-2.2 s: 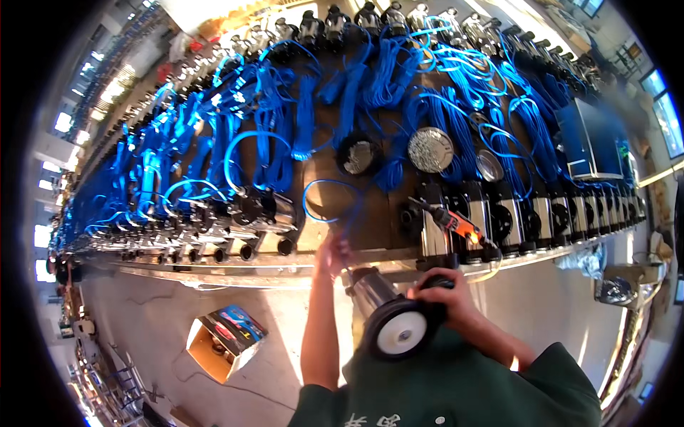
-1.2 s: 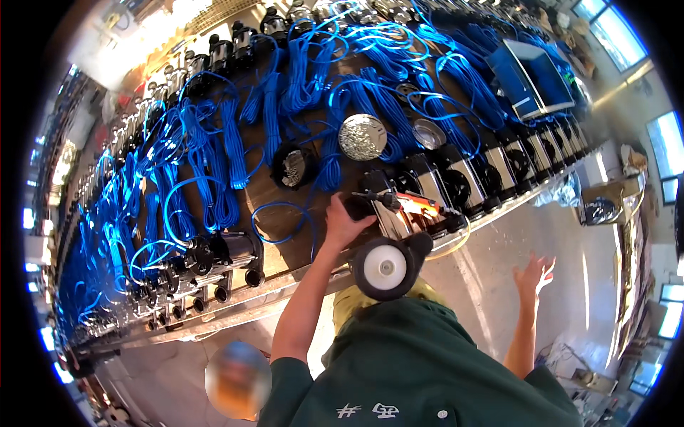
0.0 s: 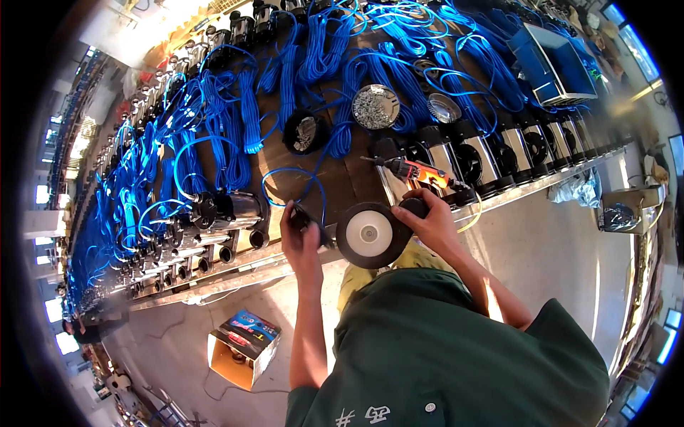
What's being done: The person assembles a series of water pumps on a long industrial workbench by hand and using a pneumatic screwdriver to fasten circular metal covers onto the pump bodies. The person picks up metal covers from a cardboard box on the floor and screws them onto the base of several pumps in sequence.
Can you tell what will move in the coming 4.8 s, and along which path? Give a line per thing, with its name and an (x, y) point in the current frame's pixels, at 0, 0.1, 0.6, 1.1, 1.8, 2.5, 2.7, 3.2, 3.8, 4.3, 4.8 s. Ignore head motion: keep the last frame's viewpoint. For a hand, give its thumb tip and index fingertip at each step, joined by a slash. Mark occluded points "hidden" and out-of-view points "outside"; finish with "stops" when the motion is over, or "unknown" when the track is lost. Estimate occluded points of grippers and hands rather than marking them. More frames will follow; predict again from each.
round black pump cover: (302, 224) (336, 240) (373, 231) (373, 233) stops
orange pneumatic screwdriver: (419, 172) (419, 172) (419, 172) (419, 172) (419, 172) (413, 174) (413, 175) (422, 165) (501, 175) (570, 200) (517, 183)
handful of small silver screws: hidden hidden hidden hidden hidden hidden hidden hidden hidden (360, 112) (368, 184)
left hand: (317, 226)/(297, 204) (357, 250)/(316, 213) (395, 251)/(353, 209) (397, 249)/(356, 215) (399, 249)/(355, 217) (372, 119)/(379, 111) (374, 113)/(378, 110) (350, 97)/(358, 101) (358, 104)/(360, 104) (358, 97)/(363, 101) (355, 178)/(373, 186)
right hand: (398, 210)/(408, 200) (398, 209)/(407, 200) (406, 209)/(412, 200) (403, 211)/(410, 202) (405, 209)/(411, 202) (423, 163)/(409, 169) (422, 166)/(415, 172) (438, 157)/(431, 162) (521, 160)/(508, 143) (554, 174)/(566, 137) (489, 169)/(501, 131)

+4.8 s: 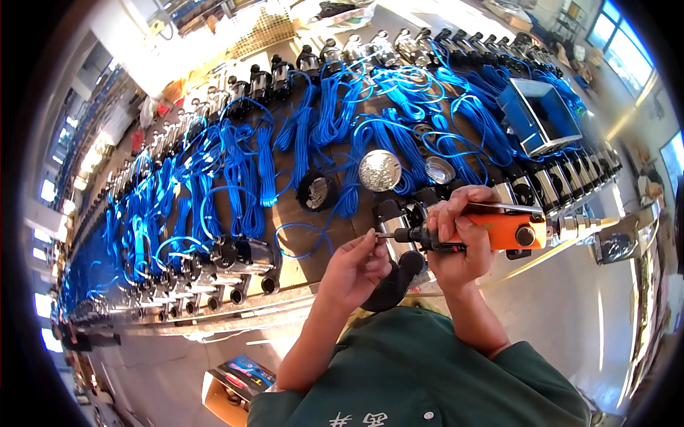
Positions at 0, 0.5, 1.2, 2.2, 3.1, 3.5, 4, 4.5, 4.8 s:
orange pneumatic screwdriver: (489, 230) (475, 231) (435, 228) (415, 237) (415, 265) (424, 275) (421, 275) (427, 272) (432, 274)
handful of small silver screws: (377, 237) (376, 246) hidden hidden (352, 300) (366, 304) (366, 304) (368, 303) (371, 306)
left hand: (367, 232)/(382, 239) (362, 242)/(375, 240) (358, 235)/(364, 243) (369, 298)/(343, 271) (341, 301)/(347, 298) (354, 301)/(363, 304) (355, 300)/(363, 305) (359, 300)/(365, 305) (361, 300)/(368, 307)
right hand: (467, 221)/(475, 193) (451, 223)/(462, 196) (407, 229)/(411, 205) (379, 244)/(376, 221) (389, 274)/(384, 247) (389, 285)/(394, 265) (395, 286)/(394, 263) (393, 283)/(401, 262) (397, 286)/(407, 265)

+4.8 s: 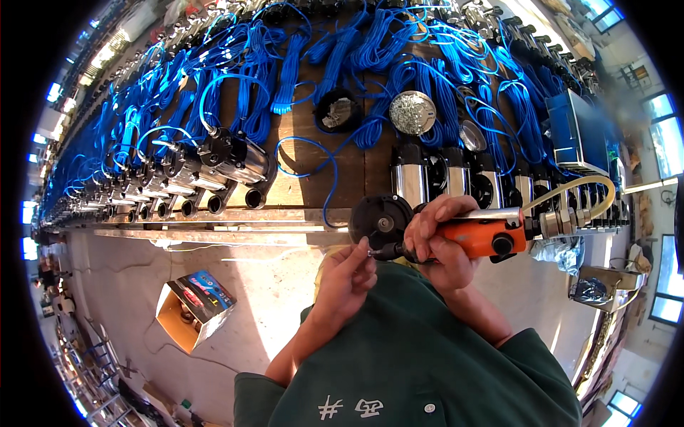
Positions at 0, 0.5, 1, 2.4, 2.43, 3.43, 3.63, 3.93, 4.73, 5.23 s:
orange pneumatic screwdriver: (473, 236) (445, 238) (426, 255) (464, 218) (464, 218) (423, 175) (423, 171) (489, 222) (521, 246) (519, 253)
handful of small silver screws: (371, 252) hidden hidden (356, 225) (354, 225) hidden hidden hidden (385, 229) (404, 247)
left hand: (361, 242)/(367, 252) (382, 258)/(376, 240) (384, 253)/(377, 242) (340, 219)/(351, 222) (341, 219)/(352, 221) (361, 202)/(371, 195) (351, 199)/(363, 190) (318, 194)/(328, 189) (380, 209)/(397, 225) (397, 249)/(407, 242)
right hand: (423, 237)/(447, 215) (401, 239)/(409, 228) (380, 251)/(378, 242) (417, 220)/(425, 182) (418, 219)/(427, 181) (379, 179)/(379, 156) (380, 174)/(380, 149) (436, 202)/(450, 156) (483, 235)/(507, 205) (479, 246)/(505, 222)

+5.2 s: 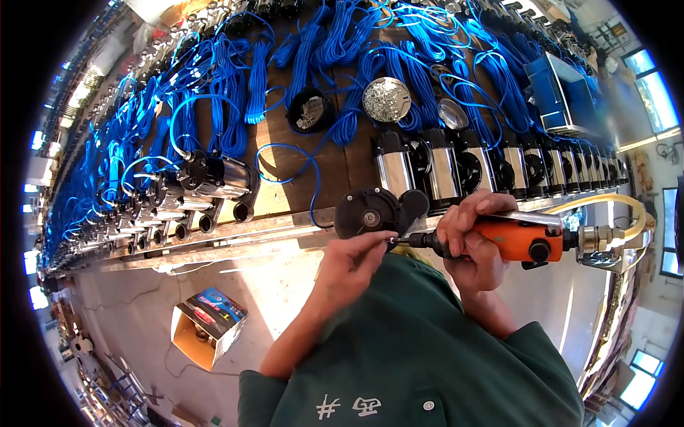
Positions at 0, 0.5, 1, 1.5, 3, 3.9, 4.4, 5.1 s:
orange pneumatic screwdriver: (507, 238) (462, 262) (465, 243) (458, 212) (454, 192) (507, 217) (541, 214) (537, 224)
handful of small silver screws: (390, 241) hidden hidden hidden hidden hidden (419, 214) (436, 211)
left hand: (382, 245)/(392, 236) (382, 251)/(377, 246) (374, 250)/(373, 245) (336, 211)/(347, 218) (340, 202)/(341, 191) (356, 204)/(361, 203) (410, 204)/(417, 212) (436, 208)/(431, 217)
right hand: (462, 234)/(487, 205) (416, 250)/(421, 242) (411, 231)/(413, 210) (416, 212)/(417, 186) (409, 194)/(411, 174) (457, 213)/(470, 195) (514, 210)/(531, 186) (515, 217)/(527, 199)

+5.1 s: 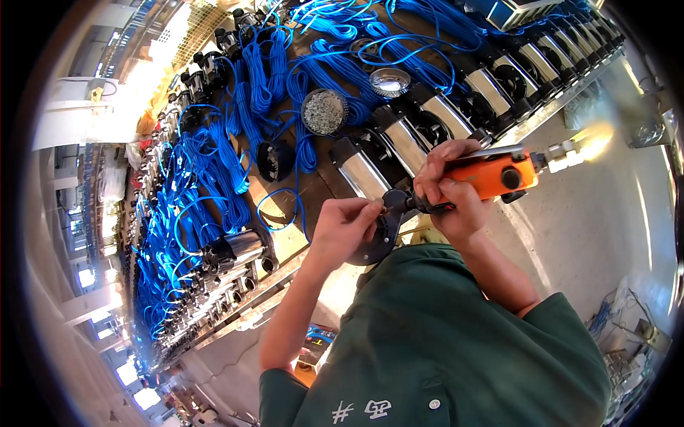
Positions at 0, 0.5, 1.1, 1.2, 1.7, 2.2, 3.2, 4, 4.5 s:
orange pneumatic screwdriver: (483, 177) (443, 185) (446, 196) (451, 199) (504, 223) (481, 189) (467, 184) (477, 190) (486, 195)
slotted round metal cover: (389, 82) (389, 82) (389, 82) (389, 82) (386, 86) (355, 235) (363, 234) stops
left hand: (377, 208)/(383, 216) (353, 219)/(350, 209) (309, 164)/(314, 165) (306, 135)/(311, 136) (382, 86)/(384, 77) (342, 248)/(321, 218) (380, 257)/(338, 218) (378, 257)/(336, 218) (318, 209)/(294, 194)
right hand: (445, 185)/(450, 155) (404, 196)/(402, 179) (401, 202)/(399, 173) (408, 206)/(408, 177) (476, 218)/(484, 198) (451, 196)/(453, 173) (444, 190)/(441, 173) (456, 192)/(456, 174) (470, 191)/(471, 177)

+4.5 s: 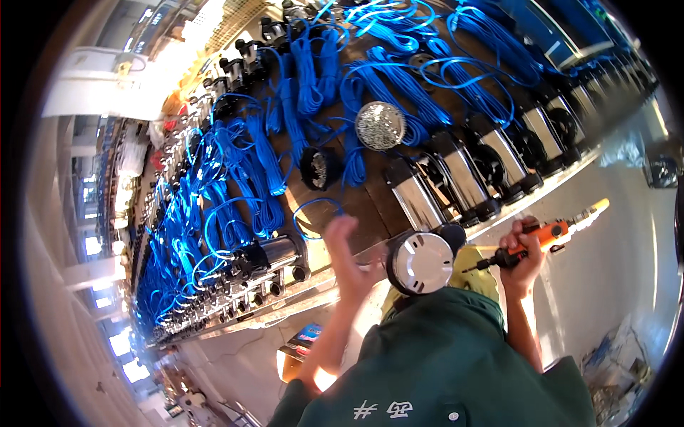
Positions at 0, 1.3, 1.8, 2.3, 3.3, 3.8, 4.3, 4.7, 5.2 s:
steel water pump with black housing: (411, 260) (411, 260) (411, 260) (411, 260) (411, 260) (423, 265) (423, 275) (425, 281) (415, 299)
orange pneumatic screwdriver: (537, 241) (581, 257) (568, 268) (572, 262) (509, 227) (491, 223) (483, 220) (474, 221) (510, 252)
slotted round metal cover: (422, 263) (422, 263) (422, 263) (422, 263) (422, 263) (425, 266) (426, 275) (428, 280) (421, 296)
few small silver screws: hidden (326, 174) (418, 238) (423, 239) (364, 252) hidden hidden hidden hidden
left hand: (374, 234)/(350, 216) (321, 173)/(329, 173) (405, 222)/(416, 229) (412, 226)/(420, 235) (362, 240)/(377, 240) (439, 290)/(398, 245) (435, 288)/(401, 245) (435, 287)/(401, 245) (350, 269)/(359, 256)
right hand: (524, 235)/(525, 221) (565, 251)/(570, 224) (541, 267)/(556, 227) (541, 259)/(555, 224) (467, 231)/(475, 204) (446, 231)/(452, 205) (434, 232)/(437, 215) (428, 234)/(429, 216) (459, 256)/(469, 225)

